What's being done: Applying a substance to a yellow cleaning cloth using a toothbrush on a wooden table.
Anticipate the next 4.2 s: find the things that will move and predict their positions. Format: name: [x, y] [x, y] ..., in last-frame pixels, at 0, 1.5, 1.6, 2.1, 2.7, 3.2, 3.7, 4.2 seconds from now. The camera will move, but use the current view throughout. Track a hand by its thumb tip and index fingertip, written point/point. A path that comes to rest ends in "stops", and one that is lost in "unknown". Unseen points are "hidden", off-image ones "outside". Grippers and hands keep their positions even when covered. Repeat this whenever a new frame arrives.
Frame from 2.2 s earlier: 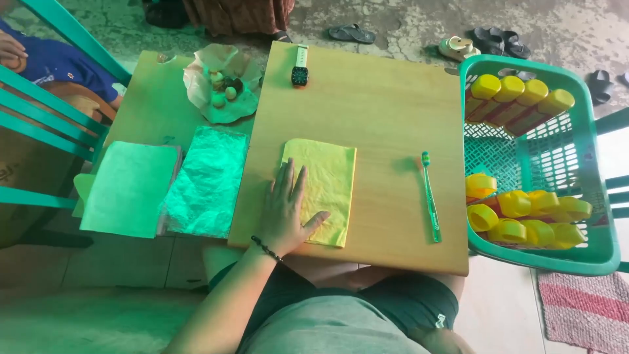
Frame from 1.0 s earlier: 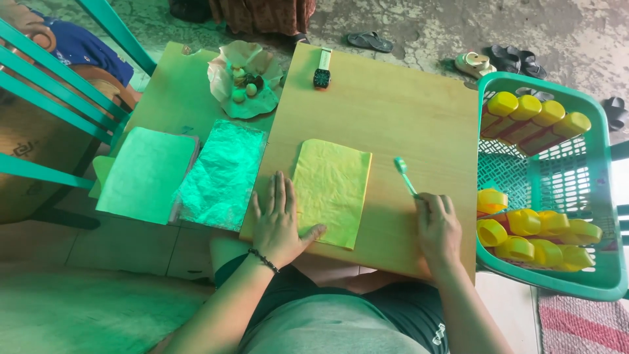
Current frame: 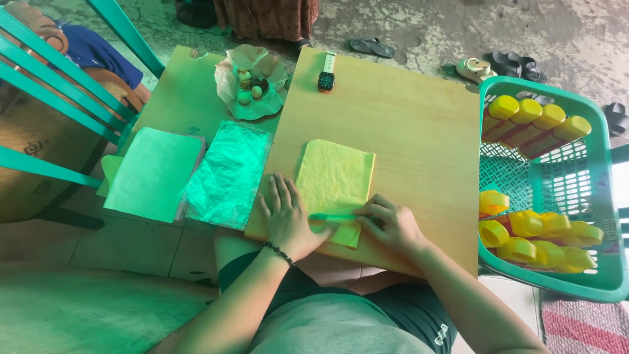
green toothbrush: [352, 217] [385, 223] [384, 218] [399, 175] [401, 162] [377, 192] [370, 199] [387, 156]
left hand: [338, 231]/[290, 181] [351, 239]/[303, 182] [353, 233]/[313, 180] [365, 240]/[313, 180] stops
right hand: [358, 215]/[358, 209] [388, 224]/[389, 218] [389, 223]/[389, 216] [398, 182]/[402, 176] [399, 170]/[403, 165] [380, 199]/[384, 193] [376, 199]/[378, 192] [388, 162]/[390, 158]

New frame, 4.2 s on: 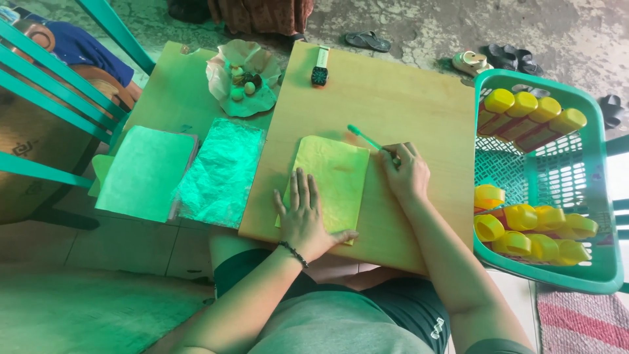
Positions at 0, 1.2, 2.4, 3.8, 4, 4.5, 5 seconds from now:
green toothbrush: [381, 149] [369, 183] [369, 204] [351, 172] [333, 209] [348, 178] [363, 177]
left hand: [360, 234]/[311, 176] [309, 165]/[310, 143] [320, 183]/[328, 154] [299, 163]/[305, 146] [299, 163]/[305, 145] [304, 165]/[305, 146] [309, 167]/[304, 143]
right hand: [383, 156]/[384, 151] [375, 194]/[373, 175] [373, 216]/[372, 211] [356, 184]/[350, 173] [341, 213]/[338, 205] [351, 186]/[347, 176] [362, 195]/[362, 188]

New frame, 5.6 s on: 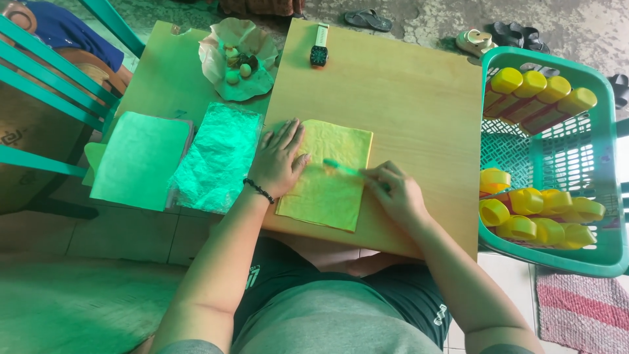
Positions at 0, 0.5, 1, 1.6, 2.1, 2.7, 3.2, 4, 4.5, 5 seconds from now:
green toothbrush: [363, 174] [356, 215] [363, 199] [371, 187] [388, 174] [446, 155] stops
right hand: [364, 189]/[361, 180] [363, 215]/[358, 210] [370, 201]/[369, 194] [377, 192]/[375, 184] [391, 183]/[390, 175] [448, 166]/[448, 152] [422, 167]/[432, 144] [281, 219]/[289, 215] [290, 211]/[290, 207] [316, 200]/[312, 193]

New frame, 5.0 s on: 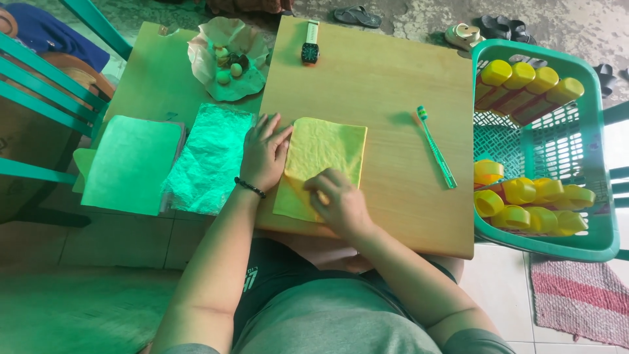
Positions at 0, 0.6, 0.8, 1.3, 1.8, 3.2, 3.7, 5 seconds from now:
yellow cleaning cloth: [323, 165] [353, 172] [352, 177] [346, 175] [344, 176] [358, 179] [371, 151] [355, 171]
left hand: [286, 143]/[293, 128] [300, 151]/[301, 131] [299, 151]/[300, 130] [299, 140]/[300, 128] [301, 142]/[301, 126] [291, 215]/[290, 202] [300, 137]/[295, 129] [268, 196]/[284, 188]
right hand: [312, 198]/[307, 192] [430, 231]/[424, 226] [431, 223]/[431, 212] [402, 161]/[403, 153] [395, 158]/[402, 154] [423, 224]/[429, 231] [453, 168]/[449, 161] [434, 202]/[435, 196]

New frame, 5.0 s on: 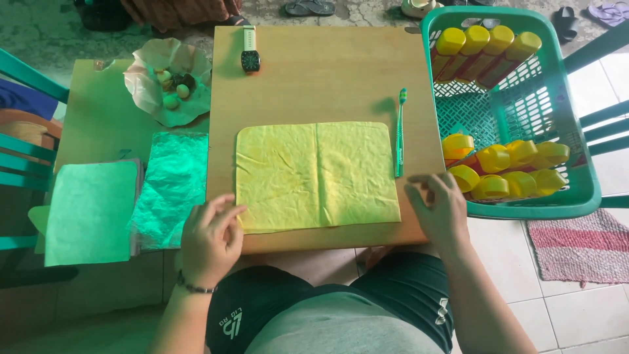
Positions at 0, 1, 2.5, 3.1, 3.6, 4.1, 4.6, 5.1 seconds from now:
green toothbrush: [400, 134] [280, 159] [406, 168] [402, 177] [399, 206] [401, 203] [303, 198] [346, 197]
left hand: [231, 219]/[247, 207] [255, 163]/[249, 134] [263, 163]/[248, 133] [284, 181]/[244, 135] [256, 233]/[256, 225] [253, 229]/[248, 228] [277, 181]/[268, 154] [285, 193]/[262, 159]
right hand: [405, 190]/[406, 183] [297, 178]/[284, 158] [399, 190]/[397, 161] [405, 201]/[397, 175] [405, 221]/[399, 215] [406, 223]/[412, 222] [324, 216]/[309, 198] [362, 212]/[350, 190]

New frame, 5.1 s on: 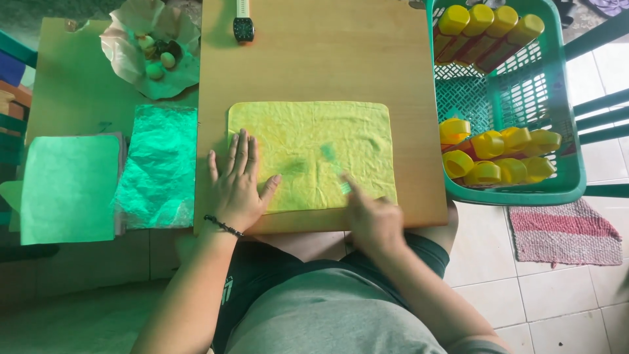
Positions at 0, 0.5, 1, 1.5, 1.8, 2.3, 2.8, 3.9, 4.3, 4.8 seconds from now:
green toothbrush: [344, 182] [395, 175] [407, 179] [387, 195] [373, 206] [414, 199] [426, 167] [379, 146] [323, 170] [361, 134]
right hand: [358, 198]/[347, 175] [394, 196]/[388, 172] [404, 199]/[397, 178] [388, 221]/[380, 202] [387, 222]/[383, 199] [413, 219]/[411, 197] [417, 187]/[413, 170] [379, 165]/[376, 153] [340, 175]/[335, 167] [368, 147]/[367, 130]

